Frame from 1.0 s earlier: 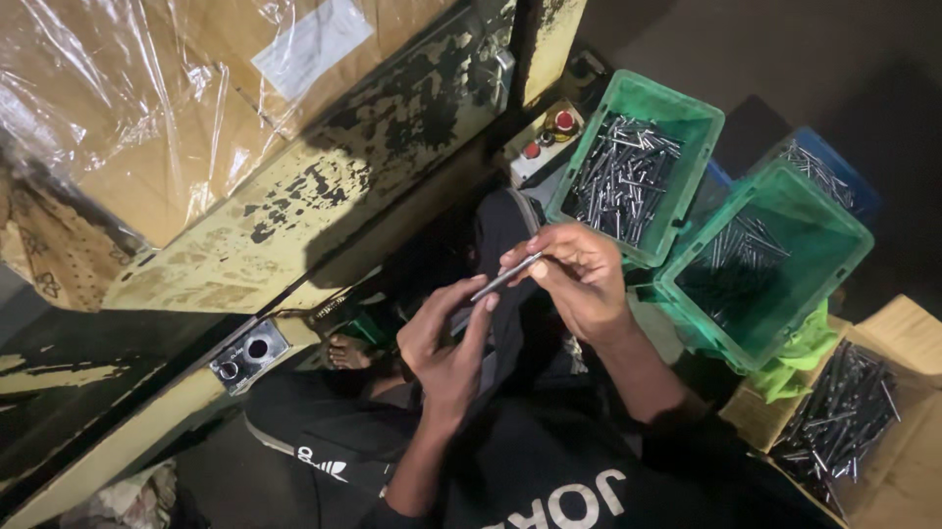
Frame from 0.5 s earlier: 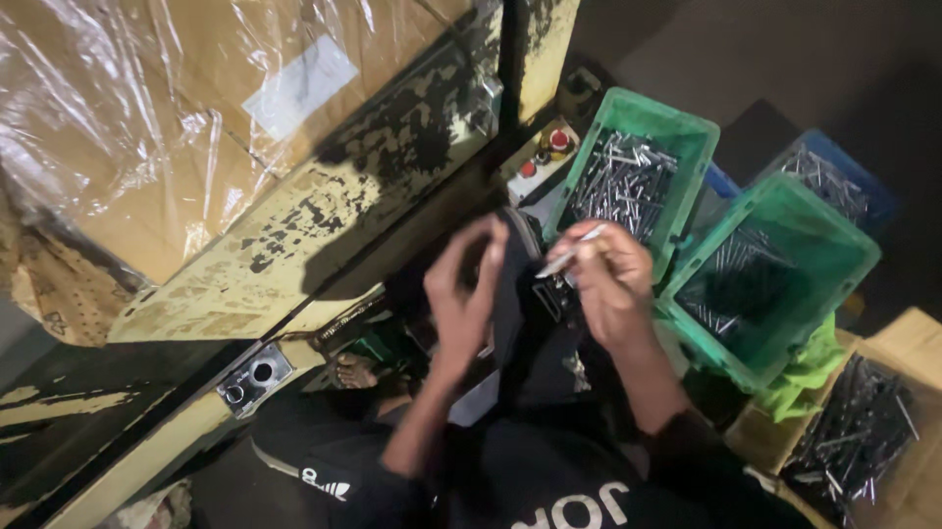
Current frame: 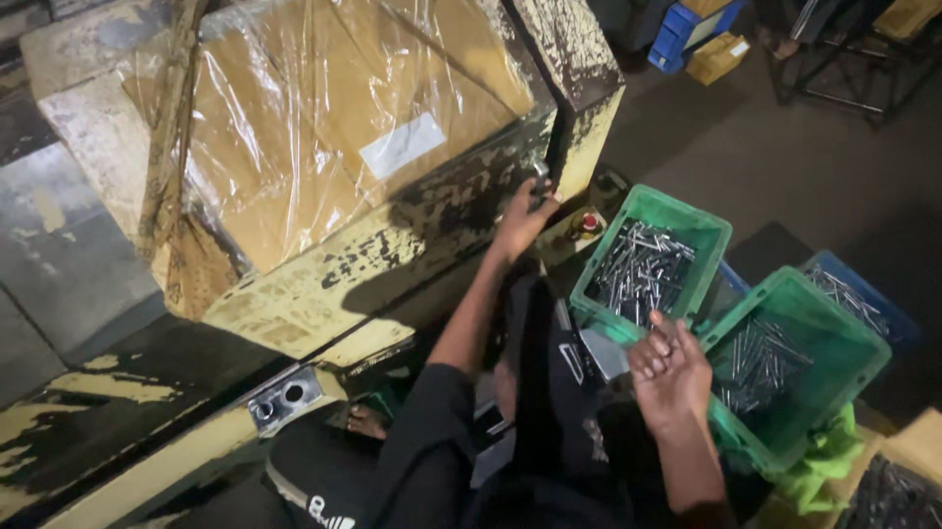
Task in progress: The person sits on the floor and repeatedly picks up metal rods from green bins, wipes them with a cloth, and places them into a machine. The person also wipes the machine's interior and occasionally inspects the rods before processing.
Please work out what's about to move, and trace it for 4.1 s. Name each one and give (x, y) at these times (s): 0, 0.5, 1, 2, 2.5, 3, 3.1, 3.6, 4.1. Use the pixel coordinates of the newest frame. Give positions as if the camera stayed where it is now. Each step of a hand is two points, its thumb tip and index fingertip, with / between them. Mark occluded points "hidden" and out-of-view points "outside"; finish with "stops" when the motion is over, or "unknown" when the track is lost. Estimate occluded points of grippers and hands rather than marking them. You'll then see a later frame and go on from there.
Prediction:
small metal rod: (658, 339) (663, 333) (492, 310) (321, 124) (320, 127) (313, 130) hidden hidden hidden
sliding machine door with plastic-covered cardboard panel: (331, 184) (271, 212) (109, 273) (56, 219) stops
left hand: (560, 196)/(543, 180) (502, 249)/(486, 225) (348, 352)/(325, 340) (307, 405)/(280, 404) (306, 404)/(282, 404) (305, 407)/(280, 406) (304, 406)/(280, 405) (291, 408)/(267, 410) (266, 424)/(263, 435)
right hand: (683, 322)/(659, 319) (668, 328)/(646, 332) (505, 299)/(491, 306) (330, 108)/(323, 111) (336, 106)/(324, 122) (310, 113)/(317, 129) (301, 114)/(312, 133) (288, 129)/(303, 127) (288, 136)/(306, 141)

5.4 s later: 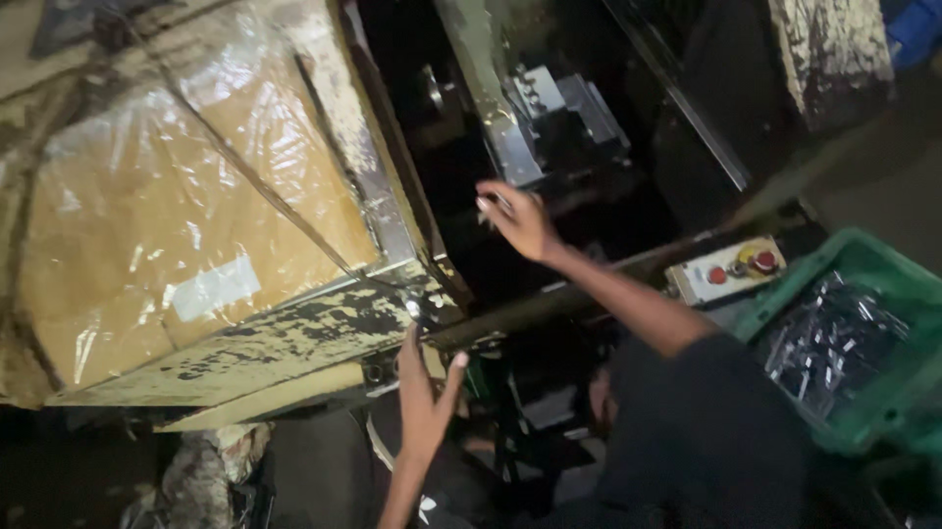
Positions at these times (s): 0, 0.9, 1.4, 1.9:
left hand: (460, 358)/(410, 324) (527, 406)/(448, 343) (544, 404)/(462, 337) (582, 395)/(506, 314)
right hand: (487, 203)/(489, 187) (762, 294)/(761, 286) (742, 288)/(740, 279) (739, 310)/(715, 283)

